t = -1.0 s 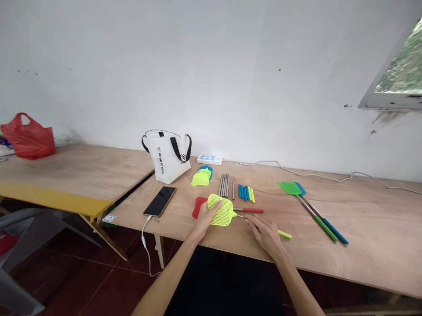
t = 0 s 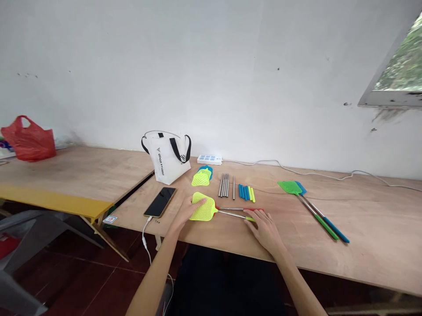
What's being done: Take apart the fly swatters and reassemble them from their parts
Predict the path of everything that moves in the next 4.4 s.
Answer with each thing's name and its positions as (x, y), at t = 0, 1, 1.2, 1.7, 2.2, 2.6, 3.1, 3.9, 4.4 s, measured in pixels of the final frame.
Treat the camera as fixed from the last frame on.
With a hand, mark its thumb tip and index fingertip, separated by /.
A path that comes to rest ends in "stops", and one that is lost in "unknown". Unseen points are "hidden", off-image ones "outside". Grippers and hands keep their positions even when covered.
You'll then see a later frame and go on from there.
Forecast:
left hand: (210, 200)/(206, 201) (200, 202)/(203, 199) (200, 203)/(203, 199) (201, 203)/(203, 199) (201, 203)/(203, 199) (201, 203)/(203, 199) (201, 203)/(203, 199) (194, 197)/(196, 193) (172, 202)/(161, 195)
right hand: (247, 219)/(244, 212) (260, 218)/(258, 210) (259, 218)/(260, 216) (257, 217)/(261, 220) (263, 216)/(260, 219) stops

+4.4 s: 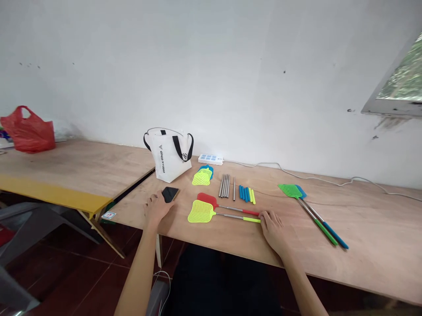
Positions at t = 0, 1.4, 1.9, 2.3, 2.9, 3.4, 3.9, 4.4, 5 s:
yellow fly swatter: (223, 215) (223, 215) (223, 215) (223, 215) (223, 215) (223, 215) (226, 213) (231, 223) (238, 210)
black smartphone: (165, 197) (178, 200) (181, 196) (179, 196) (171, 198) (162, 201) stops
left hand: (172, 201)/(161, 193) (185, 202)/(173, 188) (189, 199)/(177, 183) (185, 199)/(173, 186) (176, 200)/(166, 189) (202, 200)/(205, 194) (224, 214)/(223, 215) (232, 223)/(229, 224) (207, 204)/(203, 208)
right hand: (262, 218)/(260, 221) (262, 218)/(260, 221) (262, 218)/(259, 221) (261, 218)/(259, 220) (262, 218)/(259, 220) (254, 221)/(252, 219) (258, 218)/(255, 217) (238, 226)/(238, 230) (282, 218)/(283, 217)

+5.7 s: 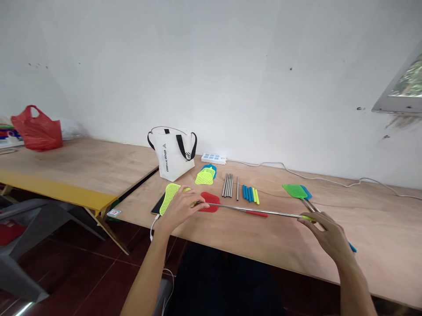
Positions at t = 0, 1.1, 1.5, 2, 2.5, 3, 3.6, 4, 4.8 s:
yellow fly swatter: (243, 209) (238, 216) (235, 217) (236, 215) (243, 213) (244, 211) (234, 223) stops
left hand: (208, 203)/(203, 208) (236, 216)/(233, 217) (234, 216)/(230, 219) (231, 215)/(227, 216) (218, 209)/(213, 213) (220, 208)/(215, 210) (235, 224)/(231, 224) (235, 224)/(231, 223) (232, 222)/(231, 222)
right hand: (300, 220)/(300, 217) (256, 220)/(254, 218) (252, 222)/(244, 216) (257, 218)/(257, 220) (285, 218)/(286, 224) (285, 218)/(285, 222) (243, 224)/(247, 229) (242, 224)/(246, 228) (254, 215)/(254, 221)

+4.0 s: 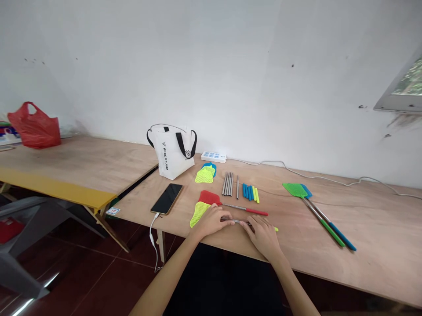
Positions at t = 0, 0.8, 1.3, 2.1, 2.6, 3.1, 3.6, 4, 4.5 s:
yellow fly swatter: (233, 221) (234, 221) (231, 212) (235, 211) stops
red fly swatter: (231, 207) (234, 212) (239, 199) (232, 208) (234, 213) (244, 208) (241, 209) (243, 209) (238, 216)
left hand: (235, 223)/(231, 221) (232, 220)/(231, 220) (227, 211)/(228, 213) (232, 211)/(233, 203) (234, 214)/(229, 217) (216, 202)/(213, 208) (216, 204)/(212, 207) (214, 203)/(210, 207) (239, 215)/(231, 219)
right hand: (242, 223)/(246, 227) (254, 214)/(254, 219) (264, 211)/(261, 213) (258, 213)/(251, 214) (246, 218)/(242, 216) (287, 214)/(284, 216) (286, 218)/(281, 215) (290, 218)/(288, 215) (258, 218)/(254, 220)

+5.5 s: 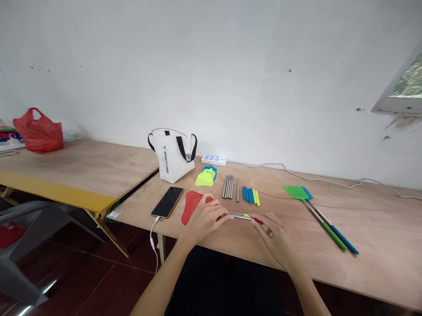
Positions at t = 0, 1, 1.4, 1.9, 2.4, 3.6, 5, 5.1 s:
red fly swatter: (234, 216) (235, 221) (235, 221) (236, 219) (242, 216) (244, 211) (235, 218) (235, 218)
left hand: (233, 216)/(227, 219) (237, 220)/(228, 224) (236, 220)/(228, 223) (235, 218)/(226, 222) (226, 214)/(217, 217) (221, 208)/(215, 212) (236, 220)/(230, 221) (234, 219)/(230, 222)
right hand: (254, 223)/(249, 217) (254, 221)/(253, 230) (252, 221)/(252, 229) (254, 223)/(254, 224) (278, 218)/(280, 224) (287, 217)/(285, 219) (250, 223)/(245, 218) (252, 223)/(248, 220)

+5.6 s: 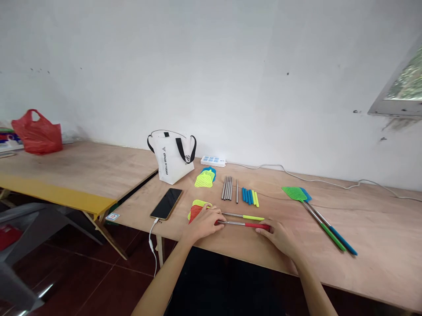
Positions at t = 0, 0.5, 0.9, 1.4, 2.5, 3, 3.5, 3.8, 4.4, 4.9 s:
red fly swatter: (229, 223) (229, 221) (228, 215) stops
left hand: (224, 224)/(225, 225) (223, 218)/(224, 220) (220, 214)/(223, 214) (220, 214)/(222, 211) (220, 213)/(221, 205) stops
right hand: (257, 228)/(258, 229) (257, 225)/(258, 222) (259, 224)/(256, 221) (260, 223)/(257, 221) (260, 223)/(256, 221) (260, 223)/(257, 221) (260, 223)/(257, 222) (260, 223)/(257, 221) (259, 222)/(260, 223) (260, 222)/(260, 224)

